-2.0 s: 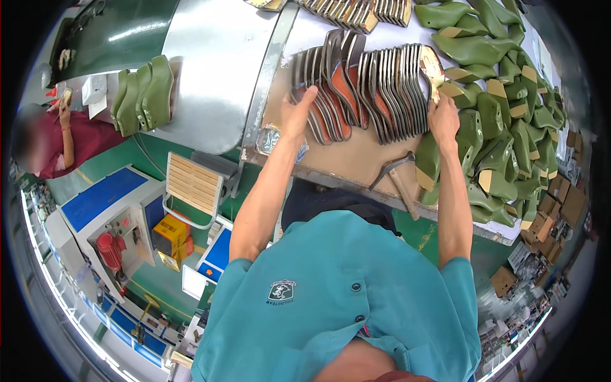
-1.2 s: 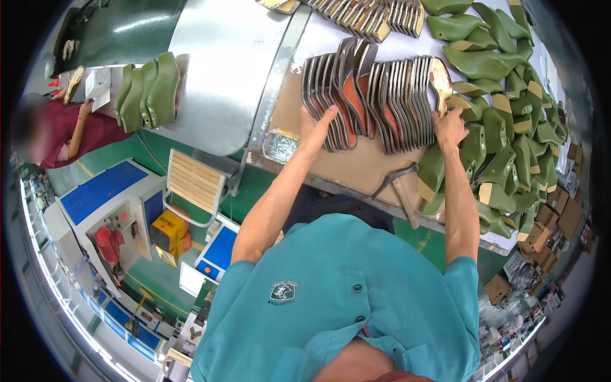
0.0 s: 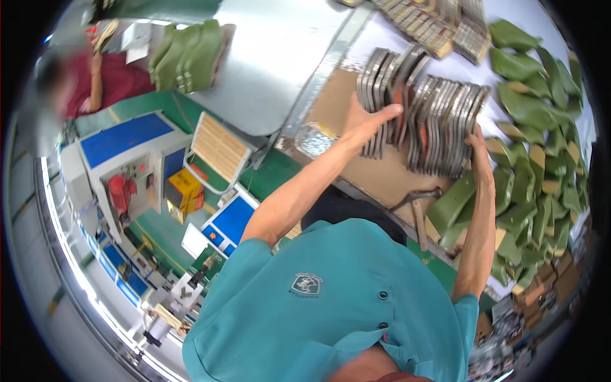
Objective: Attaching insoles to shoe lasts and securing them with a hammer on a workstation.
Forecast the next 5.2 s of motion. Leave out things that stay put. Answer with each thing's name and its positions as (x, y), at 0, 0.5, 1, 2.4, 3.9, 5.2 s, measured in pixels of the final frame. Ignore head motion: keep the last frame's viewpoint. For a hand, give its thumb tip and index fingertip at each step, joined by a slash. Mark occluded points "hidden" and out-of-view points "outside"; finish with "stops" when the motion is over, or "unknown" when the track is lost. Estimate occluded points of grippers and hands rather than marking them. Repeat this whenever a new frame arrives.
stack of grey and orange insoles: (420, 115) (366, 91) (287, 61) (275, 63) stops
stack of yellow-backed insoles: (434, 27) (434, 27) (434, 27) (418, 31) (400, 98) (460, 115)
green shoe last: hidden hidden hidden hidden (448, 194) (467, 209)
chair with wooden slats: hidden (288, 219) (288, 219) hidden hidden (307, 221)
left hand: (400, 109)/(363, 85) (331, 83)/(325, 74) (241, 59)/(245, 59) outside (386, 86)/(357, 51) (303, 198)/(291, 193)
right hand: (467, 138)/(467, 120) (419, 108)/(419, 96) (314, 67)/(337, 56) (426, 59)/(463, 64) (418, 152)/(421, 145) (459, 206)/(464, 207)

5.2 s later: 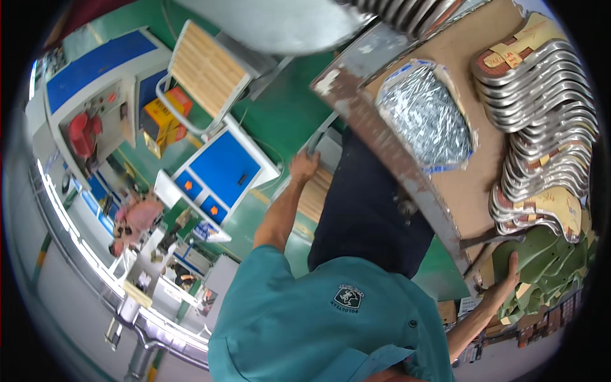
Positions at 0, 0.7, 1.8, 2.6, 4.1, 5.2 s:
green shoe last: (520, 260) (426, 283) (414, 305) (422, 298) (376, 171) (388, 170)
grey and orange insole with yellow back: hidden hidden outside hidden (385, 173) (407, 182)
left hand: (317, 152)/(301, 142) (352, 170)/(374, 154) (479, 102)/(491, 65) unknown
right hand: (516, 255)/(514, 250) (433, 286)/(451, 298) (372, 293)/(405, 279) (393, 301)/(426, 282) (409, 202)/(424, 213) (408, 204)/(428, 217)

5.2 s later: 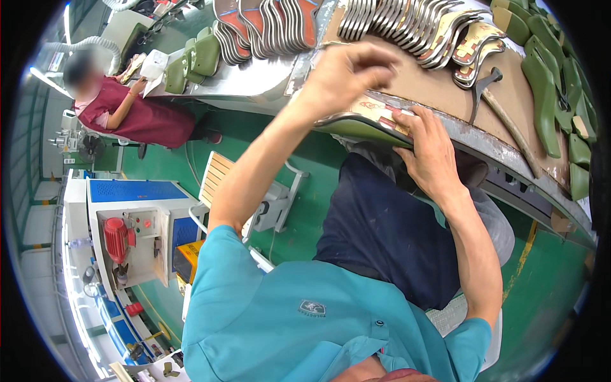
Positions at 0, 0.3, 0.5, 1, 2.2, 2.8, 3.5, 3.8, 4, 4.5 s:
wooden-handled hammer: (498, 110) (498, 110) (495, 106) (508, 118) (557, 152) (469, 135) (584, 141) (522, 135) (471, 148) (493, 116)
green shoe last: (361, 130) (402, 141) (407, 144) (407, 142) (405, 143) (387, 141) (399, 145) stops
grey and orange insole with yellow back: (368, 112) (343, 106) (342, 106) (342, 107) (381, 118) (332, 114) (337, 116) (332, 113) (336, 113) (335, 118)
left hand: (388, 73)/(393, 63) (408, 114)/(407, 107) (410, 120)/(412, 114) (411, 121)/(409, 116) (398, 142)/(401, 107) (402, 144)/(395, 108) (385, 147)/(388, 111) (383, 144)/(385, 110) (386, 144)/(386, 111) (390, 146)/(389, 110)
right hand: (404, 151)/(403, 115) (473, 116)/(479, 91) (512, 131)/(510, 108) (518, 176)/(523, 141) (528, 211)/(546, 178) (498, 196)/(514, 164) (520, 196)/(544, 169) (489, 199)/(510, 172) (469, 197)/(491, 170) (488, 168)/(501, 136)

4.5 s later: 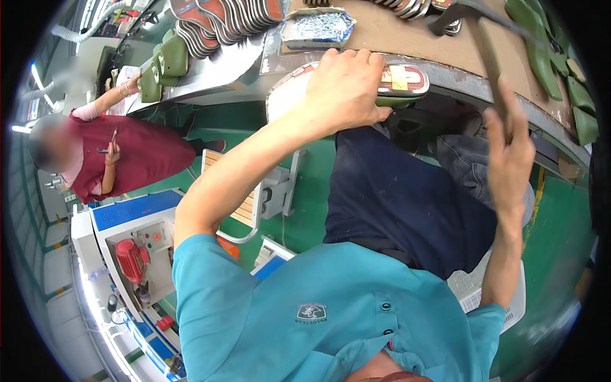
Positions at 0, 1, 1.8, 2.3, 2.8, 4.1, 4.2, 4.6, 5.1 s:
wooden-handled hammer: (489, 55) (495, 46) (501, 49) (500, 46) (496, 44) (499, 64) stops
green shoe last: (390, 101) (120, 111) (165, 113) (180, 113) (217, 70) (228, 54) (241, 49) (230, 52) (221, 122)
grey and orange insole with yellow back: (315, 88) (150, 109) (200, 83) (213, 85) hidden hidden hidden hidden (242, 139)
green shoe last: (173, 55) (173, 55) (173, 55) (173, 55) (173, 55) (161, 58) (163, 58) (150, 70) hidden
left hand: (381, 106)/(372, 68) (110, 101)/(110, 117) (196, 116)/(188, 125) (215, 123)/(211, 123) (269, 88)/(240, 92) (171, 70)/(145, 71) (168, 73)/(143, 77) (164, 80)/(150, 80) (196, 115)/(221, 94)
right hand: (492, 115)/(500, 78) (510, 87)/(503, 72) (515, 80)/(513, 73) (511, 74)/(511, 70) (508, 72)/(507, 67) (274, 107)/(266, 59) (279, 106)/(272, 58) (272, 110)/(263, 60) (277, 120)/(277, 94)

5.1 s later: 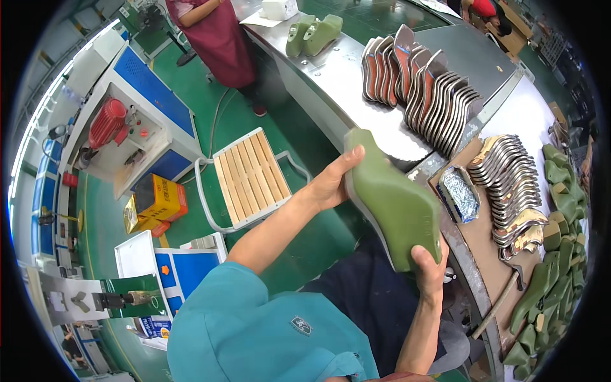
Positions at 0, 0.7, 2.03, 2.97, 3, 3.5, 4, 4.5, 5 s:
wooden-handled hammer: (502, 298) (502, 298) (512, 284) (505, 298) stops
green shoe last: (393, 202) (325, 46) (344, 50) stops
grey and orange insole with yellow back: hidden hidden hidden (458, 173) (449, 182) (418, 229) (443, 252) (490, 256) (489, 259)
green shoe last: (531, 342) (531, 342) (531, 342) (531, 342) (531, 342) (530, 349) (538, 354) (470, 278) (485, 295)
left hand: (359, 147)/(370, 144) (310, 56)/(288, 58) (474, 136)/(467, 130) (457, 181)/(459, 172) (447, 193)/(449, 183) (412, 251)/(412, 227) (440, 276)/(445, 244) (465, 238)/(489, 250) (502, 233)/(513, 202)
right hand: (419, 245)/(418, 214) (473, 291)/(474, 279) (506, 292)/(510, 285) (522, 340)/(527, 356) (525, 337)/(531, 353) (523, 324)/(532, 337) (535, 354)/(534, 355) (457, 329)/(481, 294) (466, 302)/(496, 293)

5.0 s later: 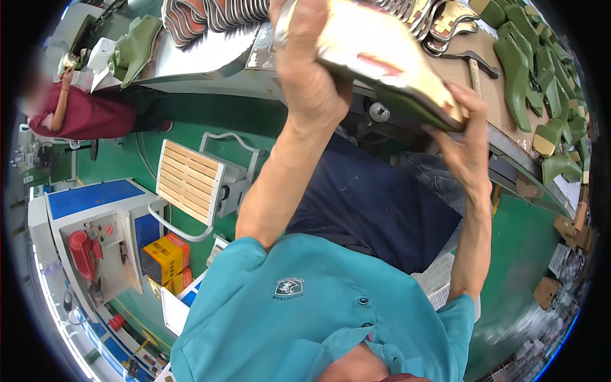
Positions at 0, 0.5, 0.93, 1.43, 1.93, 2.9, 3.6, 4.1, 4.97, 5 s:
wooden-handled hammer: (475, 76) (475, 76) (475, 76) (475, 76) (475, 76) (487, 80) (489, 104) (451, 109) (526, 109) (549, 113)
grey and orange insole with yellow back: (372, 53) (321, 84) (313, 93) (315, 96) (316, 87) (310, 90) (305, 89) (303, 89) (323, 91) (322, 91)
green shoe last: (391, 95) (331, 109) (325, 117) (324, 116) (322, 111) (372, 116) hidden hidden (377, 115) (377, 115)
left hand: (293, 9)/outside (271, 50)/(259, 29) (320, 32)/(314, 27) (355, 33)/(357, 35) (308, 6)/(309, 6) (386, 93)/(381, 87) (388, 98)/(384, 89) (392, 102)/(384, 95) (366, 118)/(365, 82) (366, 117)/(365, 81)
right hand: (422, 123)/(446, 87) (385, 116)/(379, 82) (376, 122)/(371, 89) (377, 124)/(371, 89) (384, 121)/(378, 87) (489, 119)/(491, 95) (487, 173)/(502, 139) (474, 174)/(486, 142) (498, 182)/(525, 154) (510, 189)/(538, 161)

